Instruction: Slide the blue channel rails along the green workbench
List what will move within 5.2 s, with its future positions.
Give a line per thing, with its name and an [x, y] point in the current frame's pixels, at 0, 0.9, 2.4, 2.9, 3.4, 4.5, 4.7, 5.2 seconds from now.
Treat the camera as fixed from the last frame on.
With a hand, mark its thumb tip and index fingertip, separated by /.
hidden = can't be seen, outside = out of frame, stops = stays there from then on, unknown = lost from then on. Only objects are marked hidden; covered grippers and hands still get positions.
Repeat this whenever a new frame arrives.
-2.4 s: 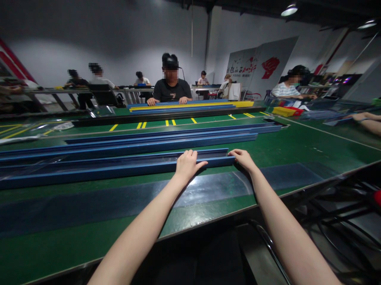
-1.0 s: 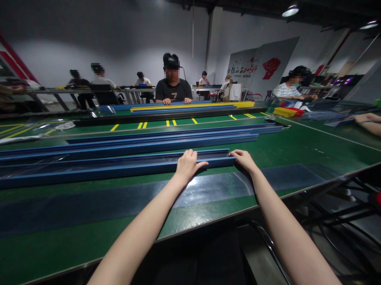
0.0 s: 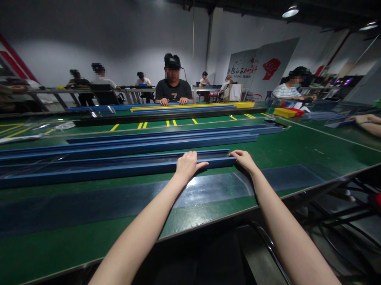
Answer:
long blue channel rail: [118, 167] [118, 167] [99, 169] [97, 169] [98, 169] [109, 168] stops
left hand: [207, 163]/[195, 159] [207, 163]/[196, 159] [178, 168]/[176, 167] [177, 169]/[174, 166] [179, 168]/[175, 163] stops
right hand: [232, 154]/[229, 157] [230, 149]/[232, 158] [202, 152]/[206, 159] [197, 151]/[200, 158] [202, 150]/[204, 157] [212, 148]/[214, 154] stops

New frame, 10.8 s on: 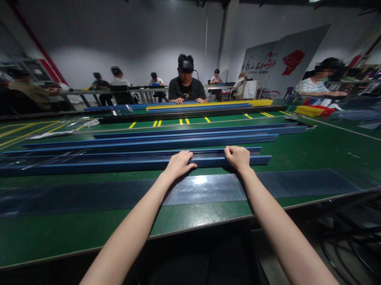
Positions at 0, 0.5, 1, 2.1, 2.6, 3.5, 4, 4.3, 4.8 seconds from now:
right hand: [227, 147]/[227, 154] [227, 147]/[227, 154] [227, 147]/[227, 154] [227, 148]/[227, 154] [227, 147]/[227, 154] [227, 147]/[227, 154] [227, 147]/[226, 154] [224, 148]/[225, 156] [209, 151]/[211, 158]

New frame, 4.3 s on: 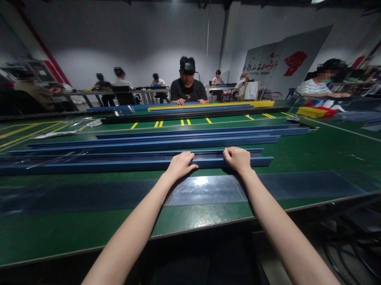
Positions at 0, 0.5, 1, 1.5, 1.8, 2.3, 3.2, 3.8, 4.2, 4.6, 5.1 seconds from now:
long blue channel rail: [133, 162] [132, 162] [132, 163] [134, 162] [138, 161] [141, 162] [141, 162] [141, 162] [145, 162] stops
right hand: [225, 149]/[226, 157] [210, 152]/[212, 159] [210, 153]/[213, 159] [216, 151]/[219, 159] [225, 151]/[227, 158] [231, 151]/[233, 159] [216, 153]/[218, 158] [216, 153]/[218, 158] [224, 152]/[226, 158] stops

